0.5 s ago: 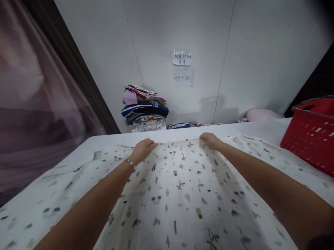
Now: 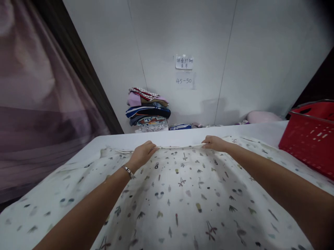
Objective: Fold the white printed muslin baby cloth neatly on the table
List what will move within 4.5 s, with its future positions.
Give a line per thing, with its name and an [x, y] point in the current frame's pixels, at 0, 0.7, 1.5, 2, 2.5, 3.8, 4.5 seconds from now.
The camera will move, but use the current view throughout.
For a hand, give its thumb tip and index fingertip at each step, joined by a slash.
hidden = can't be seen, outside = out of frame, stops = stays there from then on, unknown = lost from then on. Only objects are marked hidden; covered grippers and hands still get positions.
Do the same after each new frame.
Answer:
white printed muslin cloth: [182, 191] [188, 215] outside outside outside outside hidden
left hand: [158, 148]/[155, 151] [166, 176]/[161, 178] [163, 214]/[164, 206] outside/[132, 240] outside outside unknown
right hand: [203, 146]/[202, 146] [216, 168]/[212, 163] [229, 243]/[233, 248] unknown

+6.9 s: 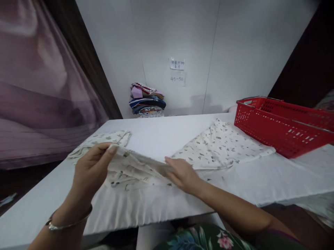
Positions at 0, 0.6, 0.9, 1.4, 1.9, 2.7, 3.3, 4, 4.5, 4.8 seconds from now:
white printed muslin cloth: [193, 156] [194, 160] [194, 161] [192, 161] [187, 163] [172, 146] [177, 164] [180, 167] [196, 170] [199, 170]
left hand: [115, 150]/[116, 147] [114, 142]/[114, 142] [105, 139]/[105, 139] [97, 140]/[97, 140] [97, 140]/[97, 142] [80, 65]/[83, 76] [93, 119]/[95, 125] [99, 142]/[105, 140] [182, 156]/[179, 148] [177, 158]/[179, 158]
right hand: [170, 173]/[165, 159] [190, 189]/[186, 184] [207, 175]/[201, 170] [195, 157]/[195, 159] [197, 159]/[200, 163] [219, 105]/[217, 109] [207, 133]/[203, 133] [201, 143]/[199, 144] [182, 149]/[181, 150] [183, 159]/[177, 155]

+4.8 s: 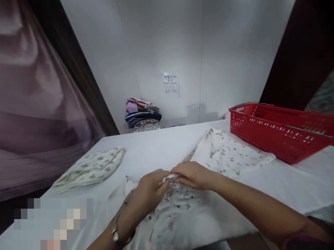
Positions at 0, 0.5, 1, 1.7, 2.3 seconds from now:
white printed muslin cloth: [196, 191] [187, 179] [185, 178] [180, 181] [169, 180]
left hand: [170, 179]/[173, 178] [130, 201]/[133, 193] [130, 209]/[133, 203] [130, 216]/[133, 210] [116, 172]/[116, 171]
right hand: [177, 180]/[171, 174] [197, 163]/[193, 162] [200, 169]/[196, 169] [191, 158]/[189, 160] [199, 157]/[197, 156]

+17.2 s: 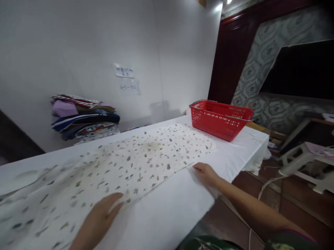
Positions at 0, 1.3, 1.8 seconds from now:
white printed muslin cloth: [120, 167] [141, 155] [141, 155]
left hand: [120, 204]/[122, 197] [153, 182]/[152, 182] [153, 182]/[153, 183]
right hand: [197, 169]/[193, 169] [217, 147]/[219, 148] [217, 148]/[218, 148]

